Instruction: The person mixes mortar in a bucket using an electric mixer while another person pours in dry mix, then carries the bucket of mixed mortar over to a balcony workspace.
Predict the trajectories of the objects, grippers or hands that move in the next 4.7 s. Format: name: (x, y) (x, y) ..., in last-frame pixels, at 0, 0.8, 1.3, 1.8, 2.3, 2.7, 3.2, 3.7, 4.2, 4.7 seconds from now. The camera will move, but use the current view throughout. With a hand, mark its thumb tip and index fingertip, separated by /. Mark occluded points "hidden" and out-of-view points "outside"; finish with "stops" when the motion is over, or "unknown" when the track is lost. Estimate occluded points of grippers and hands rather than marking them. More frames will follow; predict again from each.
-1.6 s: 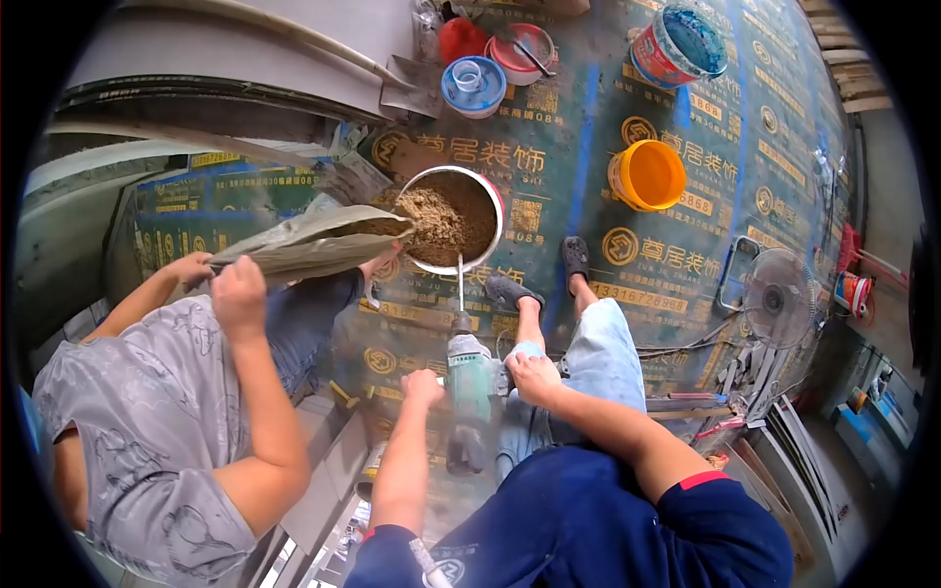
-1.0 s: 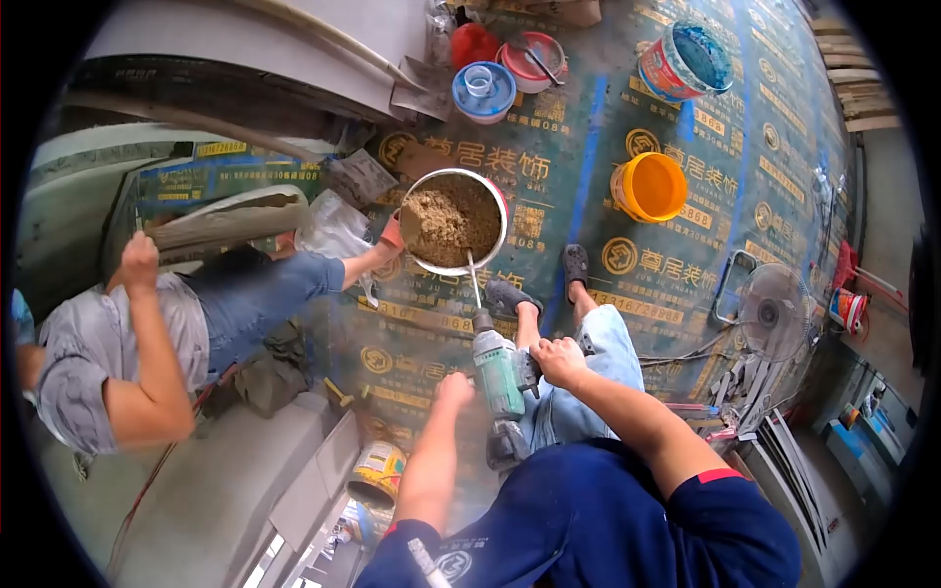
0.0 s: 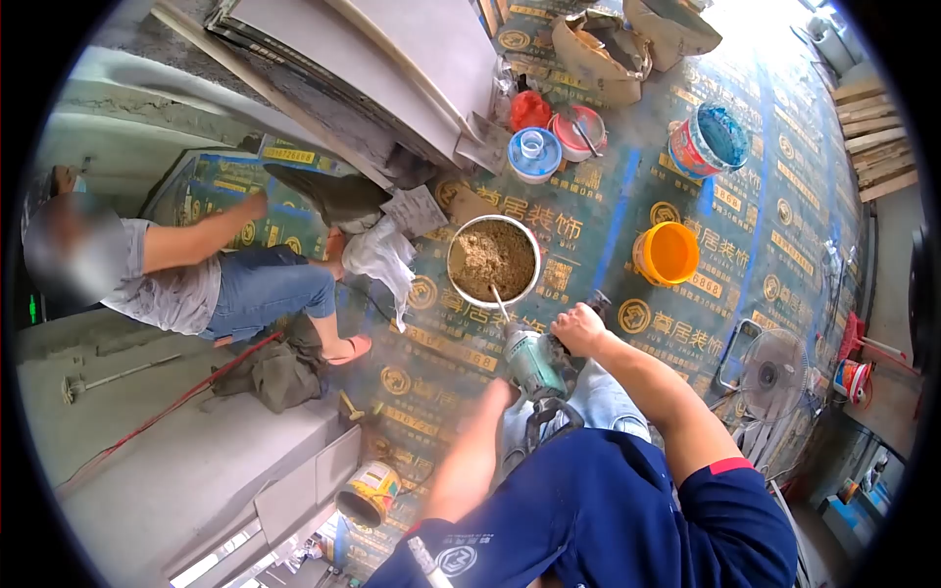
green electric mortar mixer: (532, 363) (565, 351) (572, 349) (576, 344) (567, 327) (566, 319) (577, 326) (581, 333) (579, 331) (574, 322)
left hand: (520, 385)/(516, 382) (547, 383)/(548, 378) (573, 388)/(564, 385) (585, 380)/(574, 380) (574, 366)/(567, 365) (571, 358)/(567, 359) (577, 359)/(576, 362) (567, 370)/(566, 374) (561, 370)/(555, 371) (561, 367)/(554, 368)
right hand: (569, 339)/(564, 331) (605, 318)/(602, 316) (600, 311)/(597, 309) (599, 301)/(593, 301) (593, 285)/(587, 284) (586, 281)/(582, 279) (596, 284)/(595, 283) (612, 292)/(608, 289) (614, 291)/(610, 290) (614, 284)/(605, 277)

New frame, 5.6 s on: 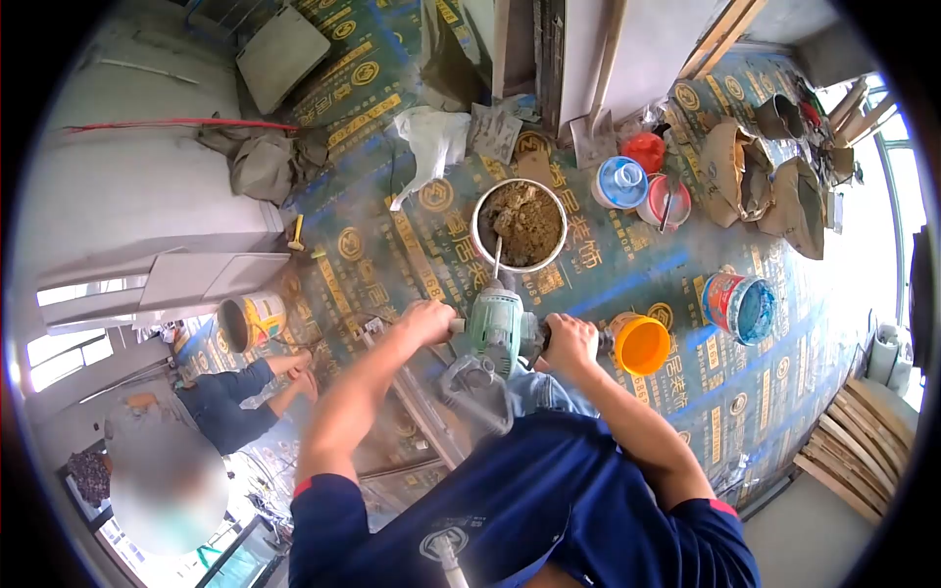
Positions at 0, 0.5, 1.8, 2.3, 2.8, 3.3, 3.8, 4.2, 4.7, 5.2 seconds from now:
green electric mortar mixer: (494, 328) (553, 341) (547, 295) (544, 293) (548, 306) (554, 314) (560, 307) (568, 305) (560, 311) (539, 309)
left hand: (448, 330)/(447, 324) (535, 376)/(531, 365) (526, 339)/(530, 333) (528, 343)/(529, 334) (526, 350)/(530, 336) (537, 352)/(542, 341) (539, 344)/(541, 337) (534, 337)/(533, 331) (517, 332)/(523, 314) (506, 323)/(521, 293)
right hand: (549, 342)/(553, 330) (589, 312)/(588, 309) (570, 254)/(571, 255) (566, 253)/(565, 252) (573, 267)/(575, 268) (583, 275)/(583, 274) (593, 271)/(590, 270) (612, 275)/(609, 275) (608, 292)/(605, 288) (585, 296)/(583, 290)

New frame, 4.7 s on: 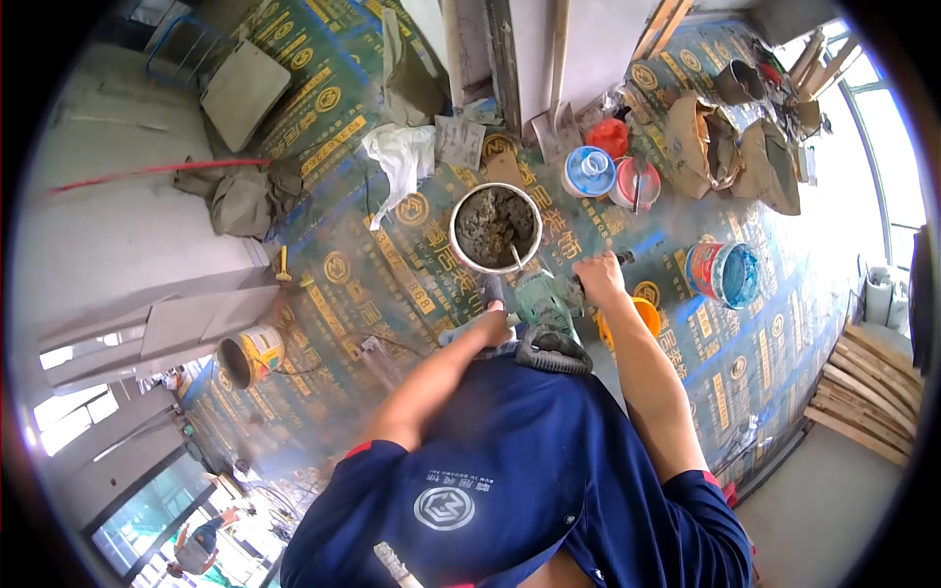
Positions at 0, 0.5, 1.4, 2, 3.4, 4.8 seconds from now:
green electric mortar mixer: (544, 304) (523, 305) (523, 302) (515, 303) (511, 297) (505, 280)
left hand: (507, 330)/(510, 312) (494, 323)/(504, 293) (487, 325)/(482, 313) (485, 329)/(474, 323) (485, 331)/(473, 327) (501, 321)/(496, 316)
right hand: (585, 280)/(582, 277) (565, 287)/(562, 282) (570, 285)/(568, 281) (562, 281)/(558, 278) (556, 271)/(553, 267) (526, 236)/(521, 235)

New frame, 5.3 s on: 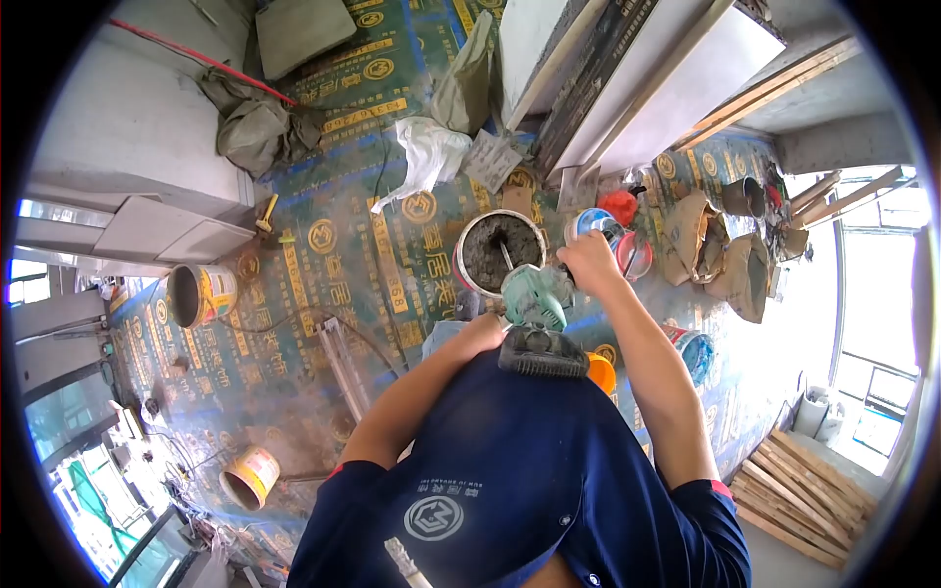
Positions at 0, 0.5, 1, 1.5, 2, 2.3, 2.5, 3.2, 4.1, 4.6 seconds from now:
green electric mortar mixer: (534, 298) (538, 302) (543, 308) (543, 309) (547, 311) (545, 312) (545, 311) (543, 315) (549, 325) (545, 311)
right hand: (575, 264)/(571, 264) (583, 276)/(580, 275) (590, 282)/(587, 281) (591, 285)/(587, 283) (591, 286)/(589, 286) (591, 287)/(588, 287) (591, 286)/(587, 285) (589, 287)/(586, 287) (586, 305)/(585, 300) (587, 292)/(583, 287)

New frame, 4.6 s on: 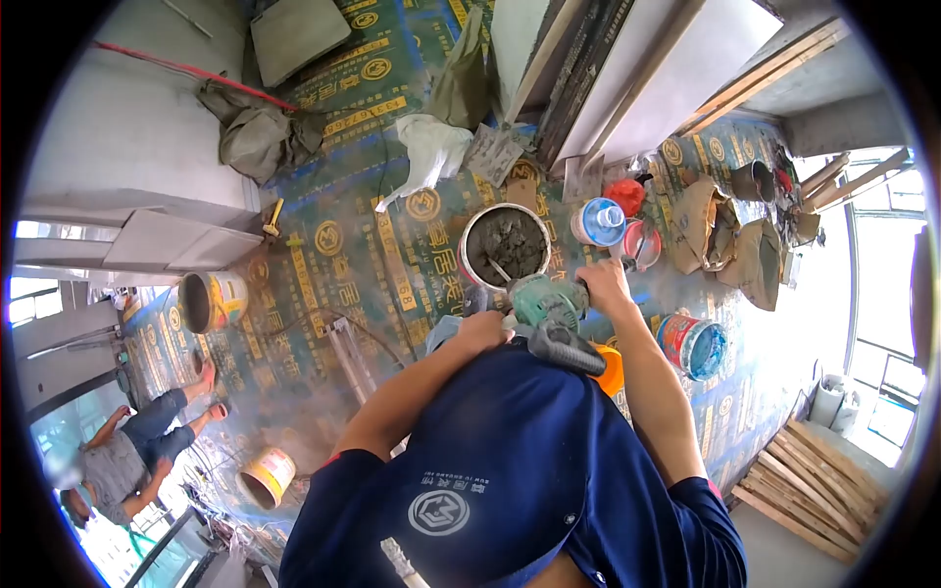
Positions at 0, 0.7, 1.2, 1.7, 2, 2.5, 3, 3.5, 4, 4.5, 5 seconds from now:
green electric mortar mixer: (544, 306) (519, 284) (531, 287) (536, 297) (541, 300) (547, 298) (559, 301) (566, 304) (572, 315) (548, 322) (543, 320)
left hand: (513, 335)/(501, 328) (500, 324)/(504, 320) (513, 319)/(519, 309) (509, 332)/(516, 316) (513, 337)/(519, 317) (518, 333)/(527, 315) (528, 339)/(527, 315) (535, 339)/(521, 332) (532, 346)/(525, 335) (512, 336)/(521, 316) (513, 338)/(513, 318)
right hand: (587, 284)/(582, 280) (542, 240)/(540, 241) (562, 248)/(560, 249) (573, 260)/(570, 261) (580, 262)/(574, 261) (588, 264)/(585, 264) (604, 270)/(599, 270) (609, 279)/(607, 277) (615, 297)/(611, 290) (594, 305)/(591, 302) (584, 305)/(581, 301)

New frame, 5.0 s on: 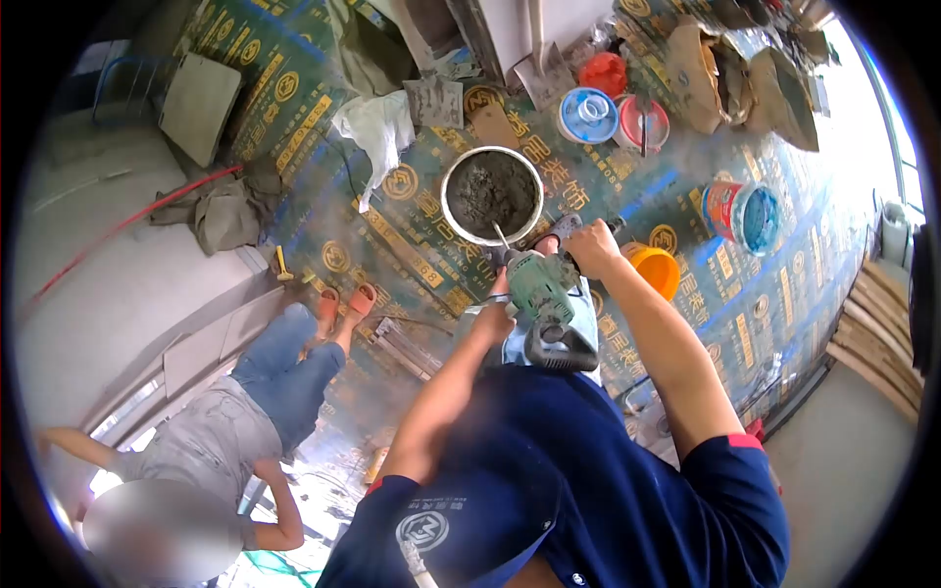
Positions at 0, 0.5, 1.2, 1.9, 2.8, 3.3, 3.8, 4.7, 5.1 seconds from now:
green electric mortar mixer: (540, 290) (523, 303) (520, 323) (511, 354) (433, 348) (419, 344) (418, 344) (414, 349) (404, 350)
left hand: (516, 318)/(511, 294) (496, 326)/(492, 317) (492, 345)/(489, 324) (486, 369)/(479, 355) (399, 347)/(398, 330) (388, 340)/(390, 324) (394, 340)/(396, 328) (395, 344)/(400, 337) (381, 344)/(384, 337)
right hand: (579, 258)/(575, 253) (570, 280)/(566, 272) (566, 311)/(562, 304) (558, 353)/(557, 346) (472, 364)/(474, 357) (452, 361)/(456, 356) (447, 362)/(450, 357) (437, 366)/(443, 362) (428, 369)/(432, 366)

